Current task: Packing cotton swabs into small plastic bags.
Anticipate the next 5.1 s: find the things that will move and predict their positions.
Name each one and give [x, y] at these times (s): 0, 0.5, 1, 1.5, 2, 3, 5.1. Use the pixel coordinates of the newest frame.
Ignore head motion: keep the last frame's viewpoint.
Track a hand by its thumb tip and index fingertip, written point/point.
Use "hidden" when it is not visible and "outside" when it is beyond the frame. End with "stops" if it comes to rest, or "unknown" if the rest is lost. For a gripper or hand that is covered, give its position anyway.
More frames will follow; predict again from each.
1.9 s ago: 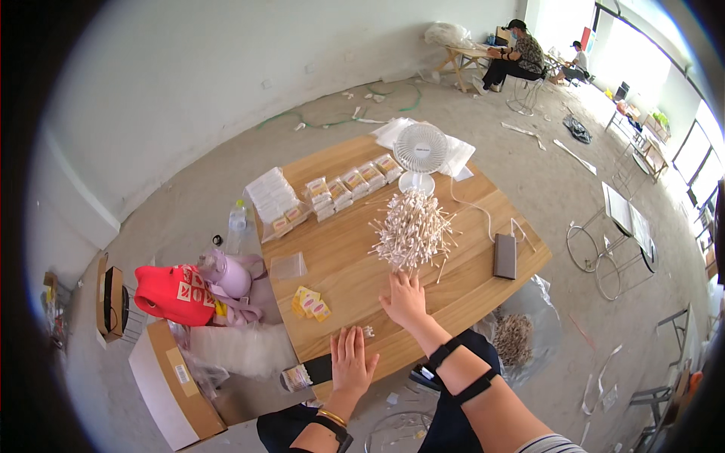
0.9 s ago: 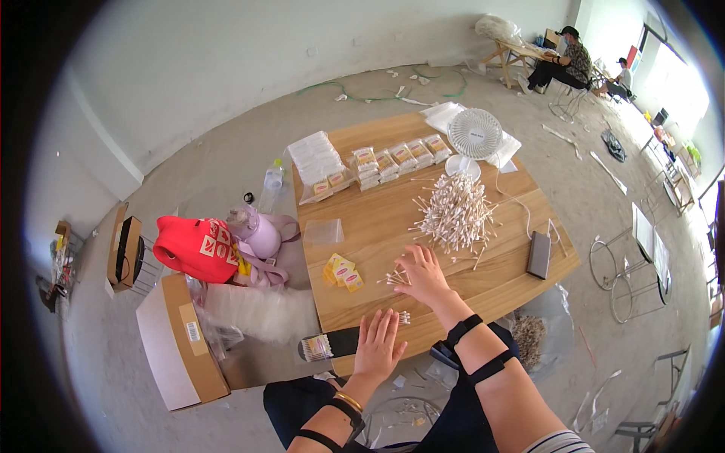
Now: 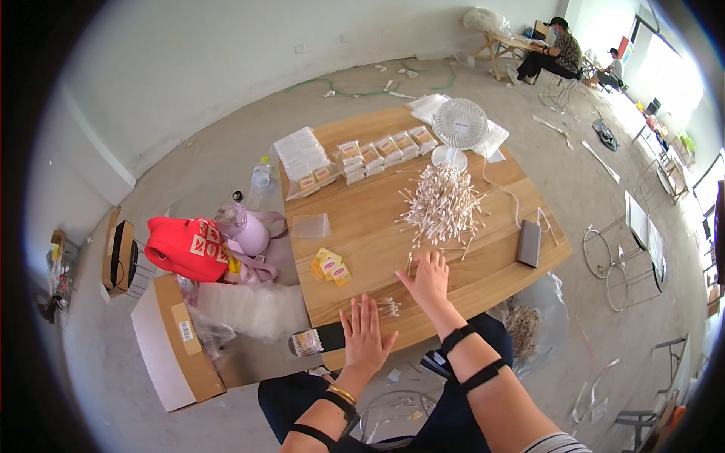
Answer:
bunch of cotton swabs: [385, 307] [380, 306] [381, 310] [378, 307] [379, 309] [380, 314] [372, 320]
right hand: [404, 270]/[417, 260] [392, 289]/[389, 281] [406, 292]/[403, 281] [404, 293]/[402, 283] [402, 293]/[400, 283] [401, 293]/[400, 283] [381, 317]/[379, 313]

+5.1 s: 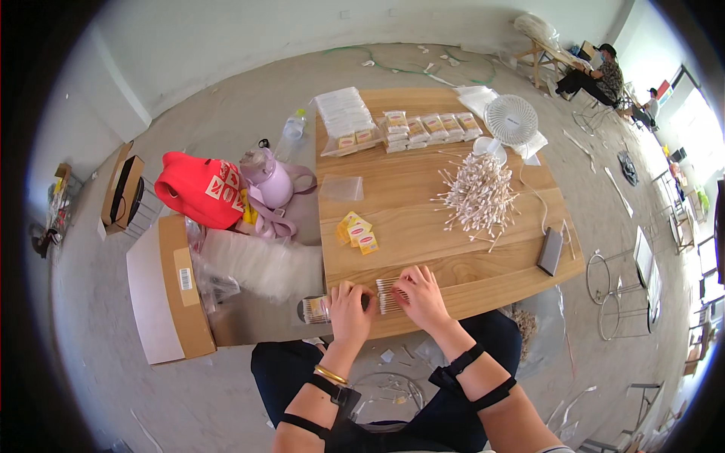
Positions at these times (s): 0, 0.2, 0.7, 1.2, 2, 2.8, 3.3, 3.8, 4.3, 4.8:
left hand: [371, 301]/[367, 295] [375, 299]/[371, 294] [376, 297]/[373, 294] [362, 330]/[359, 327] [379, 339]/[378, 330] [382, 339]/[381, 325] stops
right hand: [397, 294]/[397, 289] [396, 293]/[395, 287] [395, 290]/[395, 285] [395, 290]/[397, 288] [407, 315]/[402, 310] [403, 314]/[397, 306] [403, 310]/[397, 303] [407, 300]/[401, 294] [406, 290]/[400, 286] [404, 287]/[399, 283]

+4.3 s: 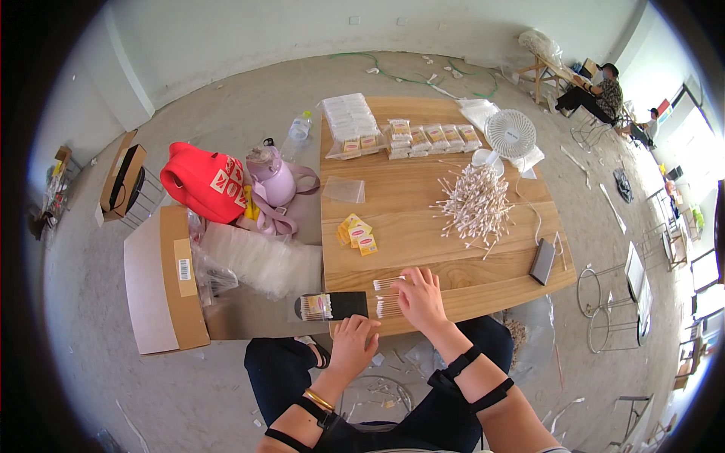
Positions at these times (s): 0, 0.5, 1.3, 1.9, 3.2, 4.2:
bunch of cotton swabs: [389, 302] [388, 304] [396, 304] [378, 305] [329, 305] hidden
left hand: [376, 338]/[377, 325] [377, 337]/[378, 324] [404, 327]/[385, 291] [389, 320]/[362, 288] [289, 286]/[299, 300] [291, 286]/[295, 304]
right hand: [402, 293]/[396, 288] [400, 290]/[395, 286] [434, 267]/[437, 259] [381, 319]/[393, 284] [314, 326]/[332, 285] [320, 326]/[338, 284]

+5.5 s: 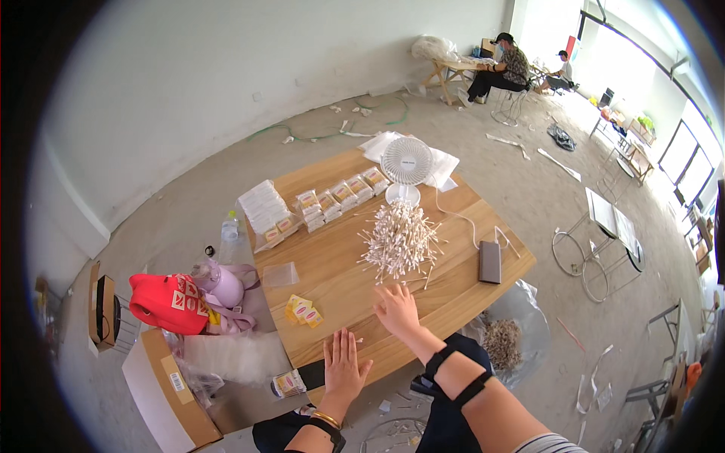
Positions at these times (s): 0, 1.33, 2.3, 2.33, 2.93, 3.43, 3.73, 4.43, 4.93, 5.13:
bunch of cotton swabs: [356, 341] [352, 356] [360, 354] [362, 355] [365, 353] stops
left hand: [370, 362]/[350, 334] [355, 367]/[333, 337] [357, 365]/[342, 341] [358, 366]/[344, 342] [359, 364]/[341, 335] stops
right hand: [374, 309]/[374, 290] [371, 333]/[364, 318] [376, 279]/[374, 272] [376, 279]/[375, 273] [386, 321]/[380, 313] [380, 334]/[373, 326] [361, 332]/[361, 324] [393, 294]/[402, 287] [413, 287]/[417, 282] [411, 293]/[414, 290]

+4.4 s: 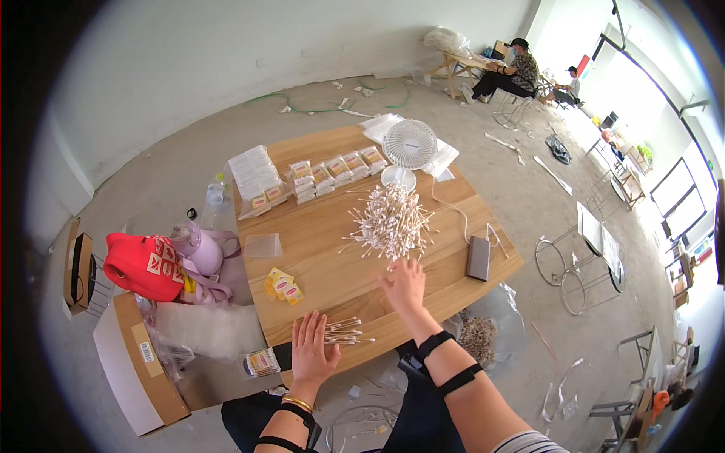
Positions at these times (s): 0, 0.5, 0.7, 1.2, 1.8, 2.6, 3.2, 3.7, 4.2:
bunch of cotton swabs: [343, 332] [343, 333] [344, 332] [345, 331] [349, 330] [346, 330] [329, 331] [327, 329] [323, 332]
left hand: [334, 348]/[324, 316] [335, 348]/[323, 318] [335, 347]/[324, 317] [335, 347]/[323, 316] [340, 347]/[328, 315] [341, 347]/[325, 314] [339, 348]/[321, 316] [327, 357]/[309, 327] [314, 354]/[294, 323]
right hand: [379, 279]/[389, 273] [399, 274]/[403, 270] [397, 280]/[399, 277] [420, 276]/[429, 273] [378, 322]/[378, 317] [372, 318]/[369, 314] [339, 313]/[332, 308] [359, 316]/[352, 311] [346, 321]/[339, 313]

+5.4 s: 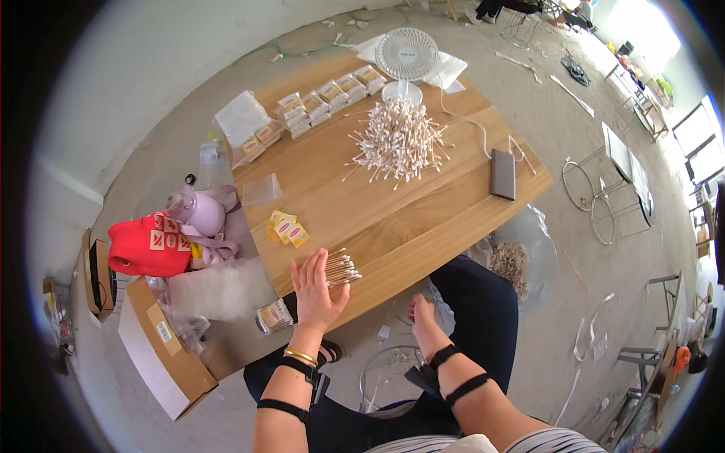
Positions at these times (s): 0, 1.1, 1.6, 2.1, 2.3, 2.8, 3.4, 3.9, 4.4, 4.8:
bunch of cotton swabs: [341, 268] [332, 316] [342, 289] [332, 270] stops
single cotton swab: hidden hidden hidden [366, 341] [369, 345] [357, 352] [344, 342] [358, 315] [328, 279] [318, 284]
left hand: [344, 285]/[322, 250] [314, 324]/[309, 314] [341, 312]/[318, 291] [332, 320]/[332, 313] [362, 347]/[366, 345] [358, 360]/[361, 356] [347, 347]/[348, 343] [343, 316]/[342, 309] [315, 283]/[312, 277] [300, 291]/[298, 290]
right hand: [415, 293]/[412, 295] [286, 329]/[288, 335] [307, 367]/[312, 367] [365, 342]/[365, 341] [372, 343]/[371, 341] [368, 356]/[378, 345] [367, 361]/[365, 343] [369, 312]/[369, 307] [349, 285]/[347, 281] [347, 284]/[347, 280]

